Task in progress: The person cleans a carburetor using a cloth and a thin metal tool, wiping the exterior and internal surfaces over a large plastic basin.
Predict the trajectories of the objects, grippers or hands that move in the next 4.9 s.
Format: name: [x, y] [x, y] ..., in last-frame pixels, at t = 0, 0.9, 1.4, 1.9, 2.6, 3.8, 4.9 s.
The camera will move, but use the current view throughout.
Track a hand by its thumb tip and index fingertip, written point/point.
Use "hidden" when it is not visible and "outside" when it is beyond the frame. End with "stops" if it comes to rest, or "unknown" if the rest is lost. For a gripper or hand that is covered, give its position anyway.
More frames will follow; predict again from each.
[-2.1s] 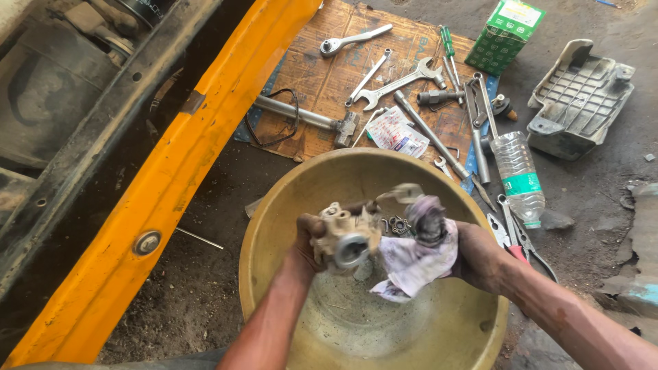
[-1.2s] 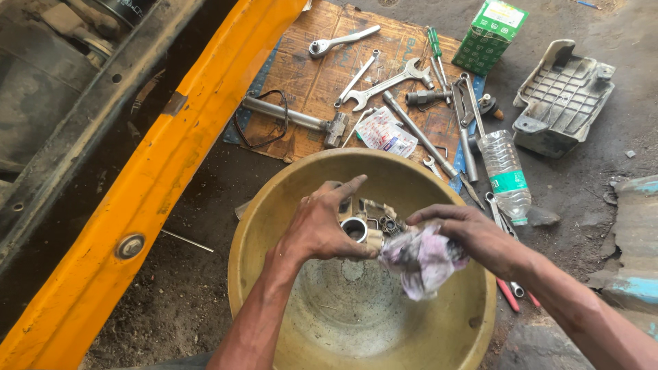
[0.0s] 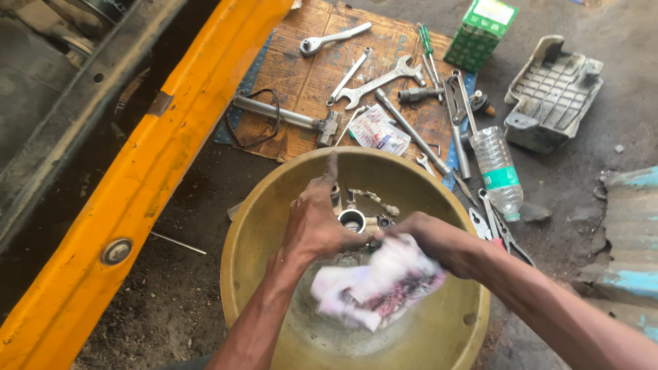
metal carburetor: [351, 219] [368, 206] [346, 215] [317, 215] [318, 217] [334, 220] [345, 224]
stained white and purple cloth: [378, 285] [403, 182] [373, 187] [402, 264] [393, 237] [379, 235] [382, 245]
left hand: [370, 238]/[327, 145] [314, 177]/[316, 179] [336, 201]/[357, 179] [276, 189]/[340, 167] [274, 182]/[340, 176] [309, 187]/[347, 189] [326, 189]/[347, 195]
right hand: [385, 233]/[379, 252] [400, 220]/[394, 203] [377, 211]/[393, 214] [406, 235]/[400, 244] [404, 207]/[397, 193] [370, 226]/[378, 208] [380, 231]/[390, 222]

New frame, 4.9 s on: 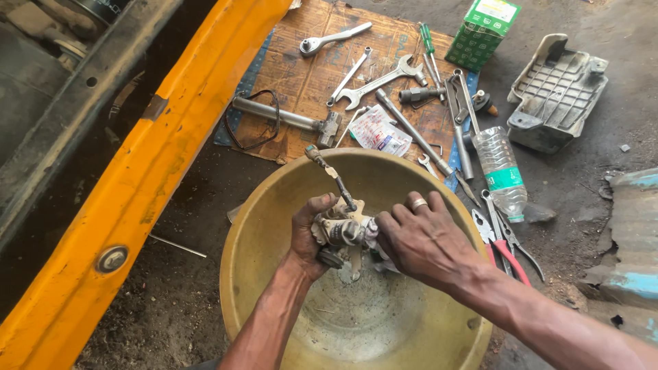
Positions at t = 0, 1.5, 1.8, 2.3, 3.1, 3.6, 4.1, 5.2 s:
metal carburetor: [344, 230] [337, 220] [335, 219] [347, 233] [339, 222] stops
stained white and purple cloth: [382, 252] [352, 279] [377, 262] [372, 268] [377, 255] [379, 251] [371, 275] [370, 275]
left hand: [325, 195]/[347, 201] [320, 182]/[335, 185] [317, 184]/[337, 189] [339, 216]/[350, 190] [325, 185]/[342, 192] [326, 192]/[345, 193] [322, 190]/[339, 191] [323, 192]/[345, 195]
right hand: [380, 237]/[390, 228] [362, 228]/[366, 214] [373, 225]/[375, 211] [372, 222]/[355, 234] [383, 223]/[373, 200] [369, 220]/[368, 230] [367, 221]/[370, 209] [368, 227]/[375, 212]

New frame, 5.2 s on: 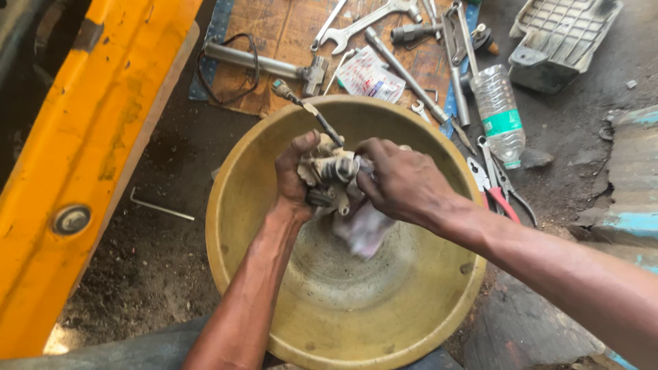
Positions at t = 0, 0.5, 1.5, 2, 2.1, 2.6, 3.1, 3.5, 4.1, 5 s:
metal carburetor: [331, 173] [330, 173] [343, 160] [323, 148] [324, 150] [327, 159] [304, 184] [302, 182] [287, 170] [325, 189]
stained white and purple cloth: [363, 224] [369, 208] [374, 190] [355, 179] [358, 177] [380, 184] [392, 221] [385, 239] [380, 247] [380, 247]
thin metal screwdriver shaft: hidden [328, 207] [328, 207] [328, 207] [328, 207] [328, 207] [331, 208] [332, 208] [335, 208] [374, 139]
green screwdriver handle: hidden hidden [395, 205] [395, 205] [395, 205] hidden hidden hidden hidden [358, 182]
left hand: [309, 136]/[334, 139] [319, 142]/[337, 129] [336, 119]/[348, 107] [316, 105]/[333, 109] [316, 106]/[332, 112] [309, 128]/[337, 112] [265, 143]/[336, 155] [265, 145]/[339, 158] [240, 131]/[313, 139] [300, 156]/[321, 174]
right hand: [360, 173]/[368, 158] [359, 167]/[357, 185] [368, 146]/[357, 152] [370, 159]/[364, 126] [375, 154]/[373, 132] [362, 148]/[333, 158] [426, 213]/[393, 208] [394, 232]/[369, 239] [380, 209]/[376, 201] [379, 116]/[364, 132]

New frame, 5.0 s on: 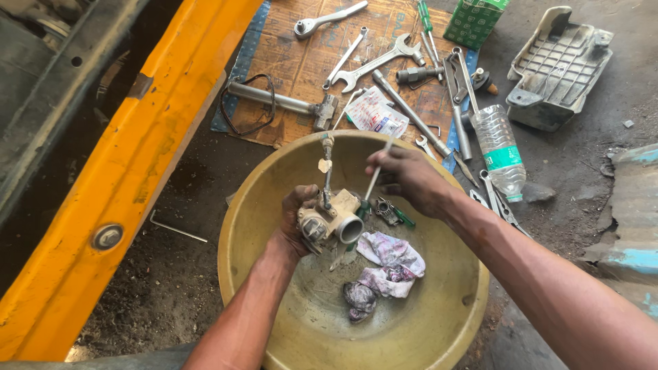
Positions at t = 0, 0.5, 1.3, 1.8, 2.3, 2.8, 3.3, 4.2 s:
metal carburetor: [331, 218] [330, 213] [330, 230] [314, 219] [312, 214] stops
thin metal screwdriver shaft: [376, 174] [380, 180] hidden hidden [408, 156] [372, 184] [375, 215] hidden
left hand: [308, 187]/[327, 204] [298, 176]/[361, 192] [296, 180]/[344, 193] [287, 181]/[348, 193] [272, 181]/[332, 186] [276, 179]/[330, 181] stops
right hand: [382, 151]/[368, 166] [400, 138]/[392, 143] [480, 108]/[472, 98] [408, 166]/[395, 162] [377, 176]/[367, 179] [349, 201]/[351, 199] [353, 216]/[355, 215] [413, 165]/[392, 160]

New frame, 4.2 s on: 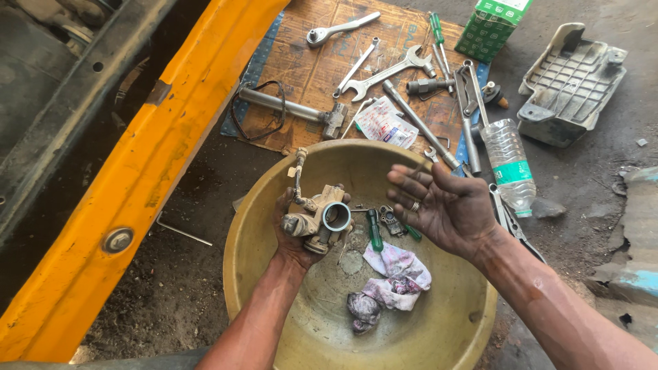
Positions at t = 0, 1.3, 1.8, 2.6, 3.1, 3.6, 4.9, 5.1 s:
thin metal screwdriver shaft: hidden [365, 225] [387, 204] [388, 227] [388, 243] [377, 240] [378, 227] [408, 213]
left hand: [284, 189]/[337, 188] [290, 192]/[336, 187] [288, 190]/[336, 192] [295, 189]/[336, 196] [292, 183]/[339, 187] [292, 184]/[340, 188] [292, 182]/[337, 182] [296, 181]/[349, 188]
right hand: [425, 176]/[403, 171] [350, 219]/[352, 217] [354, 213]/[353, 214] [352, 212]/[351, 216] [358, 231]/[356, 221] [357, 228]/[359, 225] [358, 226]/[361, 227] [367, 223]/[366, 216]

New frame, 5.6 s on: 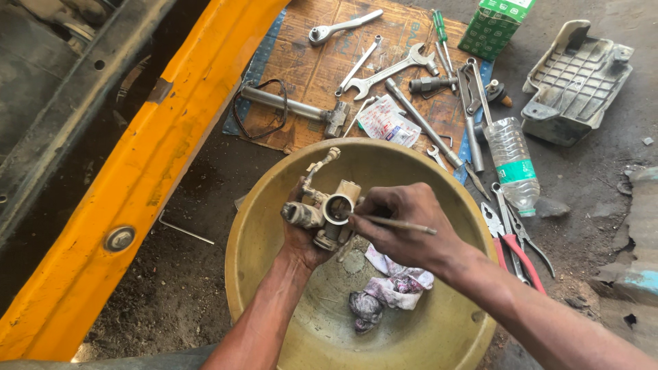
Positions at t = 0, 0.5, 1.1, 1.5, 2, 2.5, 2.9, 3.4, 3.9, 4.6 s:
thin metal screwdriver shaft: [391, 222] [395, 228] [399, 212] [402, 212] [398, 214] [395, 227] [407, 225] [396, 243] [408, 216] [455, 194]
left hand: [299, 177]/[345, 190] [305, 179]/[347, 193] [306, 177]/[347, 189] [301, 178]/[351, 190] [300, 175]/[346, 181] [300, 176]/[331, 179] [293, 178]/[339, 174] [289, 176]/[339, 172] [303, 179]/[346, 182] [287, 175]/[328, 172]
right hand: [357, 219]/[363, 218] [361, 228]/[358, 225] [368, 218]/[365, 215] [361, 211]/[369, 215] [361, 217]/[369, 218] [359, 207]/[374, 211] [360, 209]/[379, 215] [351, 220]/[370, 230] [367, 223]/[382, 229] [412, 231]/[416, 229]

